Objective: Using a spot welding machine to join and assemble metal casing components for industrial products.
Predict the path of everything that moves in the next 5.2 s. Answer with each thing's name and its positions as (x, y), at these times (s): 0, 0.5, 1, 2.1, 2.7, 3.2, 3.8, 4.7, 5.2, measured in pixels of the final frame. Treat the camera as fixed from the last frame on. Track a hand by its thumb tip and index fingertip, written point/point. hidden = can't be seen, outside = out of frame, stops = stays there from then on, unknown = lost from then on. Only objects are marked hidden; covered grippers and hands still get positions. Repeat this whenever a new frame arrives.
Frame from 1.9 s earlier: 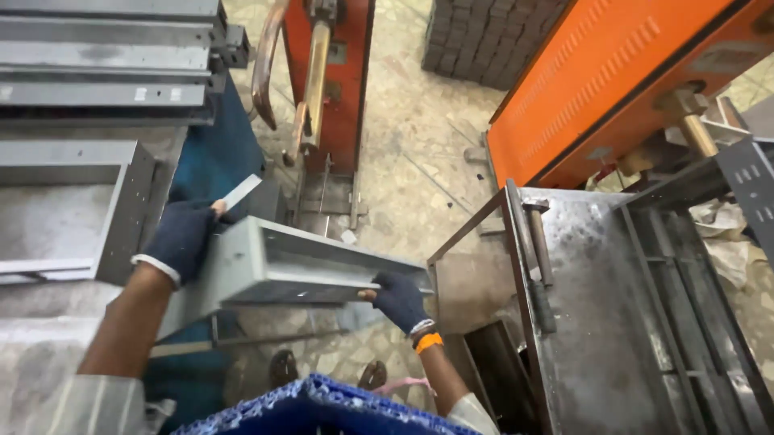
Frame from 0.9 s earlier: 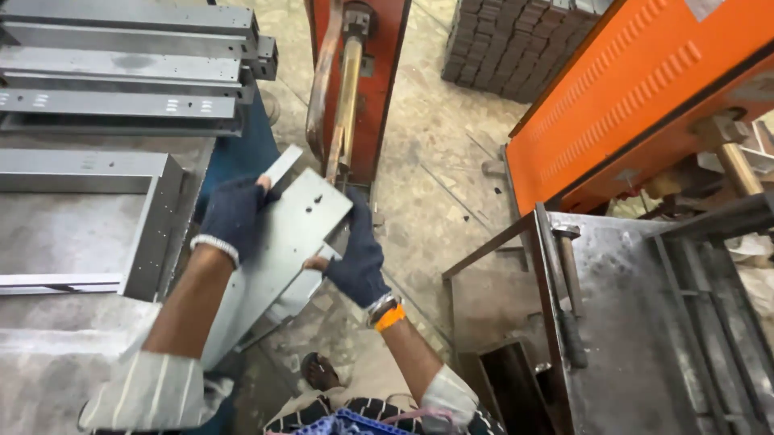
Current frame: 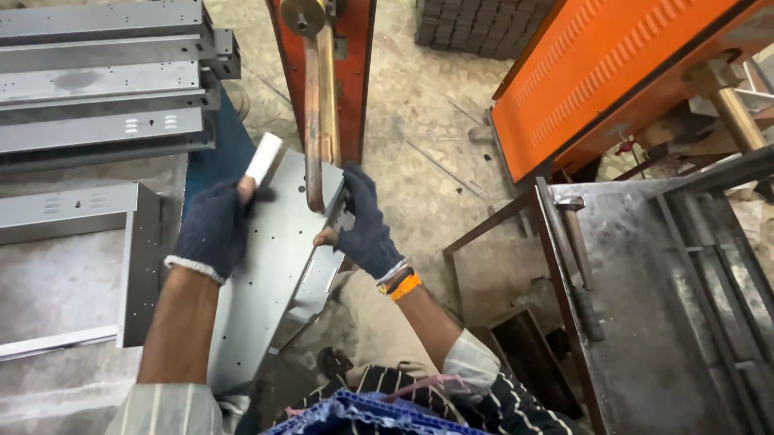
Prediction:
gray sheet-metal casing frame: (276, 266) (262, 281) (272, 274) (277, 275) (279, 277) (276, 282) (273, 282) (271, 270) (260, 275)
small flat metal strip: (262, 161) (281, 225) (374, 191) hidden hidden hidden (345, 193) hidden hidden
left hand: (248, 182)/(264, 191) (260, 236)/(265, 230) (281, 211)/(272, 173) (285, 209)/(275, 179) (283, 206)/(276, 179) (278, 208)/(268, 184) (275, 211)/(268, 187) (279, 203)/(274, 184) (276, 206)/(275, 188)
right hand: (310, 246)/(341, 170) (293, 240)/(320, 215) (391, 204)/(391, 194) (335, 218)/(344, 168) (318, 223)/(342, 175) (318, 230)/(341, 179) (327, 228)/(339, 179) (314, 227)/(342, 184) (315, 236)/(342, 192)

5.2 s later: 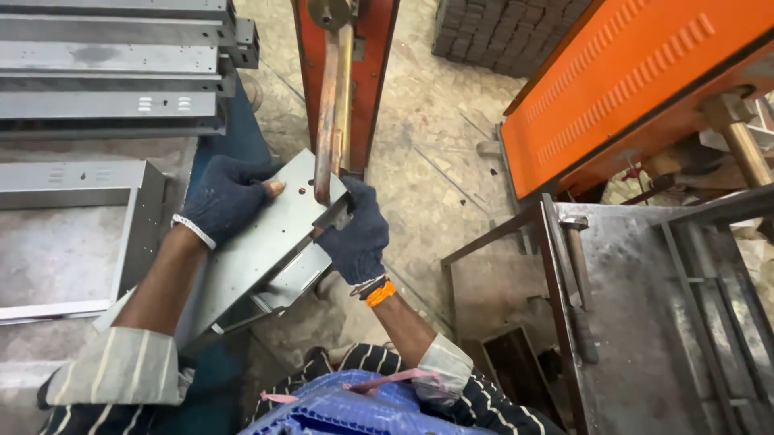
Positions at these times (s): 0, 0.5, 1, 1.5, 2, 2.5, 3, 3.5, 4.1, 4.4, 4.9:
gray sheet-metal casing frame: (256, 251) (266, 238) (220, 235) (216, 234) (241, 257) (286, 273) (290, 316) (351, 334) (527, 324) (642, 374) (737, 370)
small flat metal strip: hidden hidden hidden hidden hidden (391, 195) (410, 213) (435, 233) (538, 164) (588, 224) (656, 307)
left hand: (280, 184)/(281, 167) (292, 165)/(288, 159) (280, 161)/(269, 167) (286, 163)/(264, 176) (281, 164)/(267, 194) (276, 183)/(269, 209) (307, 219)/(298, 239) (439, 254)/(423, 255) (548, 185)/(526, 190) (592, 272)/(601, 265) (642, 313)/(623, 307)
right hand: (315, 219)/(347, 178) (324, 206)/(359, 165) (305, 223)/(338, 179) (325, 230)/(340, 190) (350, 223)/(357, 193) (405, 222)/(403, 205) (429, 220)/(427, 210) (496, 310)/(481, 282) (529, 316)/(560, 319) (650, 318)/(681, 348) (732, 265)/(752, 278)

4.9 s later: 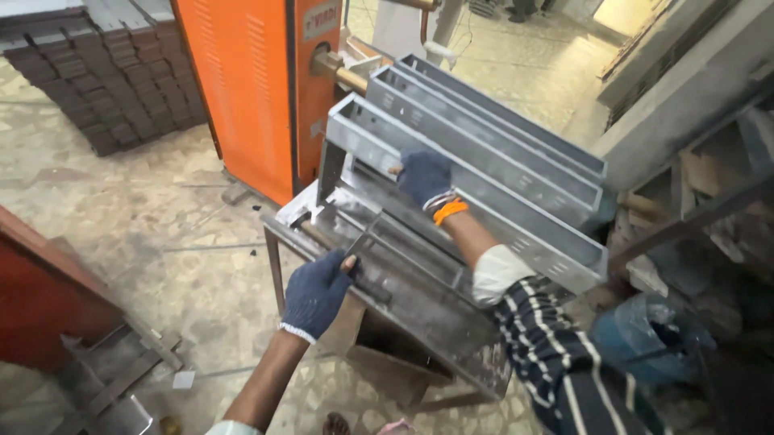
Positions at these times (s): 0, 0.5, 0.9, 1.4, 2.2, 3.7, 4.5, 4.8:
gray sheet-metal casing frame: (447, 224) (457, 196) (456, 190) (440, 186) stops
gray sheet-metal casing frame: outside outside outside outside outside outside (283, 359) (248, 385)
small flat metal strip: (358, 248) (376, 218) (366, 217) (312, 240) hidden hidden (249, 419) outside
left hand: (352, 262)/(345, 266) (377, 228)/(372, 241) (367, 228)/(366, 226) (321, 251)/(321, 261) outside (246, 357)/(230, 370) (250, 406)/(269, 410) outside
right hand: (389, 168)/(405, 165) (409, 163)/(418, 148) (411, 154)/(419, 137) (367, 179)/(370, 155) outside (251, 337)/(239, 356) (251, 362)/(241, 356) (213, 405)/(194, 395)

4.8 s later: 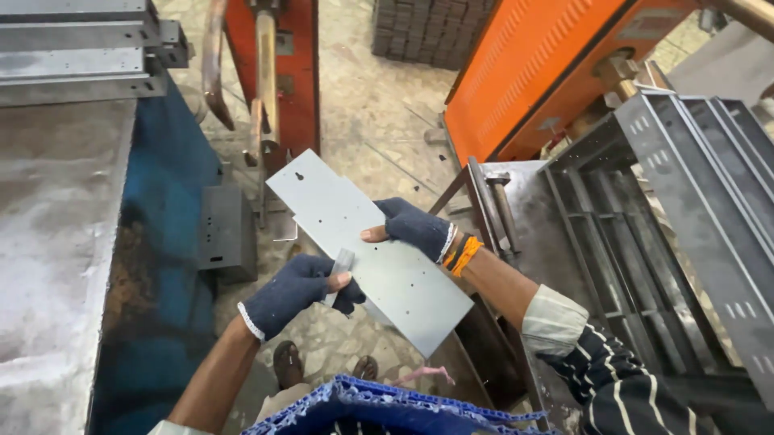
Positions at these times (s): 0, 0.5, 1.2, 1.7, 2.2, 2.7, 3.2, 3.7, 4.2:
gray sheet-metal casing frame: (369, 254) (285, 218) (255, 199) (266, 202) (260, 203) (255, 205) (245, 200) (234, 200) (236, 196)
small flat metal strip: (340, 274) (261, 222) (234, 205) (213, 153) hidden hidden hidden hidden (210, 139)
left hand: (348, 275)/(355, 292) (269, 223)/(283, 238) (247, 215)/(261, 224) (213, 162)/(218, 148) (220, 138)/(230, 132) (221, 147)/(229, 131) (235, 147)/(233, 127) (232, 148)/(228, 130) (240, 150)/(229, 126)
right hand: (363, 237)/(349, 224) (293, 187)/(286, 187) (251, 216)/(281, 136) (255, 205)/(274, 132) (253, 205)/(268, 133) (253, 206)/(270, 134) (252, 204)/(266, 134) (243, 204)/(265, 134) (246, 206)/(264, 132)

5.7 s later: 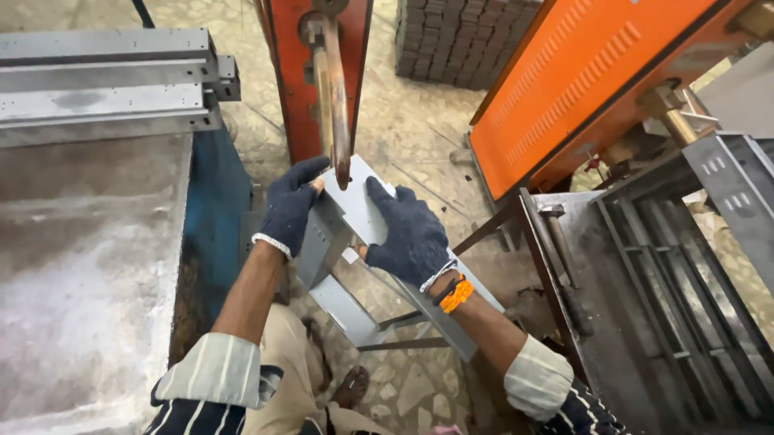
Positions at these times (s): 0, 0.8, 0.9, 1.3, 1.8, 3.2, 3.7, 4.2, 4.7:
left hand: (321, 182)/(323, 162) (325, 189)/(321, 178) (326, 188)/(321, 176) (329, 206)/(329, 191) (355, 222)/(324, 186) (353, 221)/(331, 188) (351, 221)/(332, 192) (360, 223)/(334, 191) (359, 213)/(324, 177)
right hand: (360, 252)/(373, 178) (362, 260)/(378, 190) (360, 260)/(378, 191) (365, 270)/(381, 197) (366, 264)/(382, 192) (362, 258)/(371, 184) (361, 259)/(371, 185) (361, 259)/(372, 186) (352, 250)/(364, 174)

